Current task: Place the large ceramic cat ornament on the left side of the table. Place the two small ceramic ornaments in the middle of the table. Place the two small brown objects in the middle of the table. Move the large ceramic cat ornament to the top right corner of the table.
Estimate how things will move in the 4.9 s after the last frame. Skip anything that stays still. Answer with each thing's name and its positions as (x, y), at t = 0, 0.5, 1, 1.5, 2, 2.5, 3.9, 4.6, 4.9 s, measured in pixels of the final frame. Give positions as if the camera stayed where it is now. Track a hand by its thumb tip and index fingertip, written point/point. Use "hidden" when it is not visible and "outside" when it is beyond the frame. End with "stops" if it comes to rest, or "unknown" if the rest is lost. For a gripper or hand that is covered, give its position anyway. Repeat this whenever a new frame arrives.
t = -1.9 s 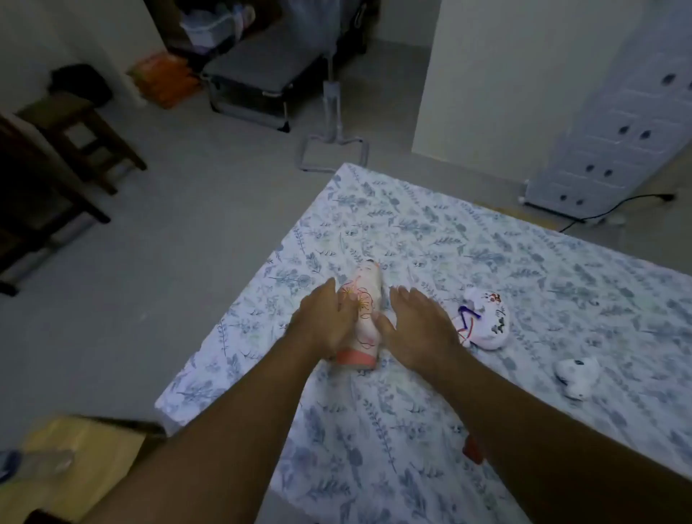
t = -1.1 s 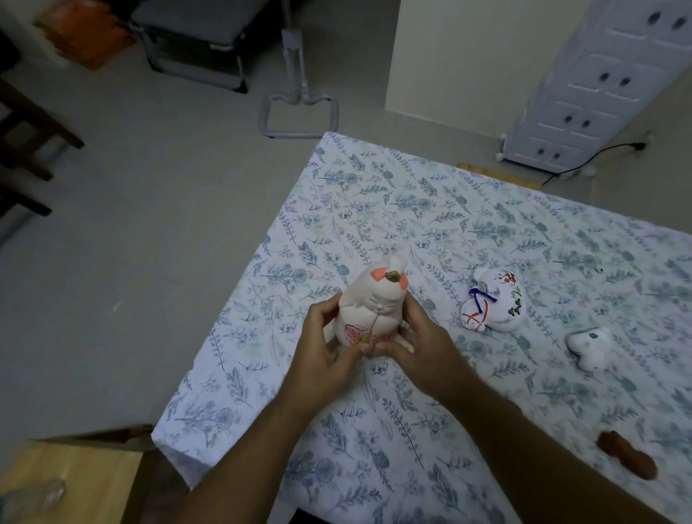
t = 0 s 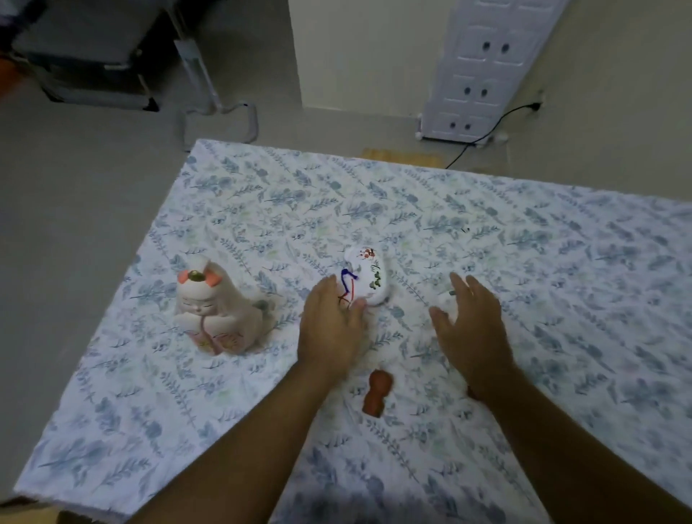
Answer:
large ceramic cat ornament: (217, 311) (217, 311) (217, 311) (217, 311) (217, 311) (217, 311) (212, 304) (617, 267) outside
white ceramic ornament with purple ribbon: (364, 276) (380, 272) (385, 277) (381, 282) stops
tiny white ceramic ornament: (444, 301) (444, 295) (428, 298) stops
small brown figurine: (377, 393) (377, 393) (377, 393) (378, 385) (391, 386) (396, 400) hidden (434, 417) hidden
small brown figurine: (472, 392) (472, 392) (472, 392) (487, 396) (472, 394) (440, 408) stops
left hand: (362, 296)/(338, 290) (389, 287)/(369, 261) (395, 291)/(375, 260) (409, 390)/(371, 358) (411, 404)/(400, 385) (388, 406)/(397, 395) (191, 332)/(175, 291) (611, 264)/(625, 213) outside
right hand: (434, 309)/(458, 277) (438, 311)/(453, 277) (421, 310)/(427, 270) (465, 395)/(487, 358) (456, 411)/(465, 381) (433, 419)/(429, 400) (211, 346)/(209, 291) (610, 326)/outside outside

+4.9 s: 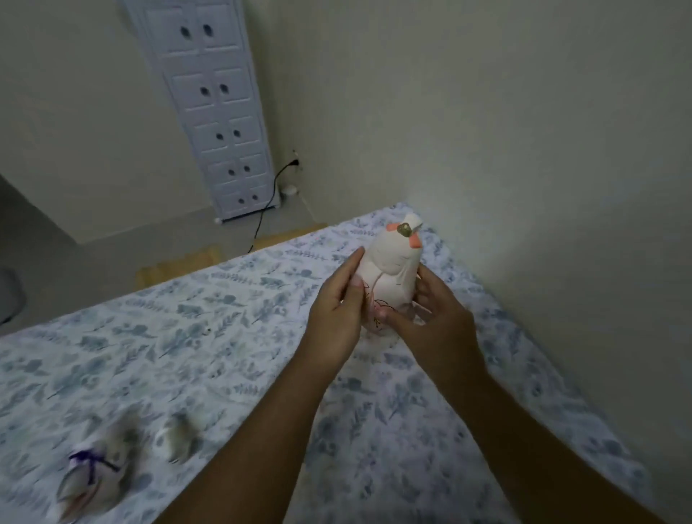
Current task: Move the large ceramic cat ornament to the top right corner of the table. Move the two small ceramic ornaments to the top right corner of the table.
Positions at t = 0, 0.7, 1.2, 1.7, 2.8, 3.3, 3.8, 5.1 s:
large ceramic cat ornament: (389, 272) (451, 237) (441, 242) stops
white ceramic ornament with purple ribbon: (95, 472) (95, 472) (95, 472) (95, 472) (304, 359) (460, 302) (467, 305) (457, 310)
tiny white ceramic ornament: (175, 438) (175, 438) (175, 438) hidden (350, 353) (487, 325) (490, 331) (483, 355)
left hand: (356, 273)/(362, 248) (428, 224)/(435, 215) (398, 244)/(397, 232) (155, 436)/(138, 409) (303, 383)/(294, 350) (461, 311)/(460, 296) (473, 318)/(465, 302) (382, 400)/(355, 365)
right hand: (377, 315)/(403, 260) (435, 251)/(464, 231) (431, 273)/(458, 252) (214, 433)/(217, 378) (333, 373)/(348, 338) (467, 331)/(488, 313) (469, 333)/(490, 320) (424, 392)/(442, 356)

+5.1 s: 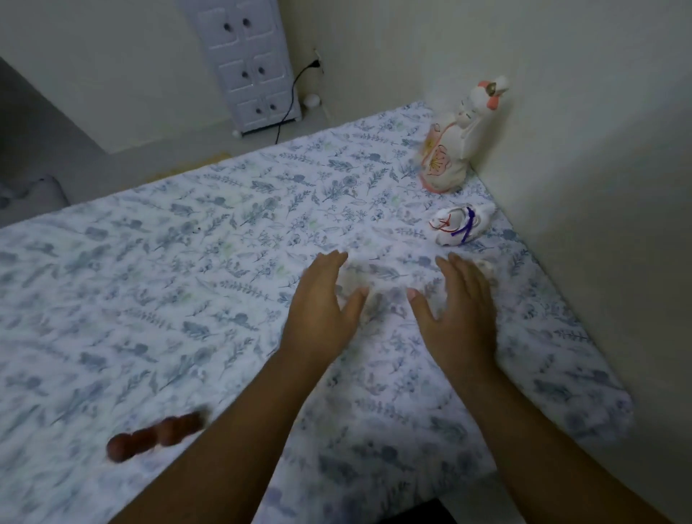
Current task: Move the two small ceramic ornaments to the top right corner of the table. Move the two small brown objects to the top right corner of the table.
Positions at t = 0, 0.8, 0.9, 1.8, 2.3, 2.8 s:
small brown figurine: (131, 444) (82, 467) (90, 456) (517, 320) (531, 310) (532, 315)
small brown figurine: (178, 428) (178, 425) (183, 423) (539, 339) (545, 340) (542, 353)
left hand: (355, 296)/(334, 262) (141, 450)/(131, 419) (149, 444)/(140, 421) (511, 325)/(523, 311) (518, 325)/(526, 295) (519, 330)/(533, 296)
right hand: (402, 295)/(429, 263) (176, 445)/(173, 421) (180, 442)/(178, 420) (530, 339)/(536, 335) (528, 344)/(537, 340) (527, 359)/(538, 354)

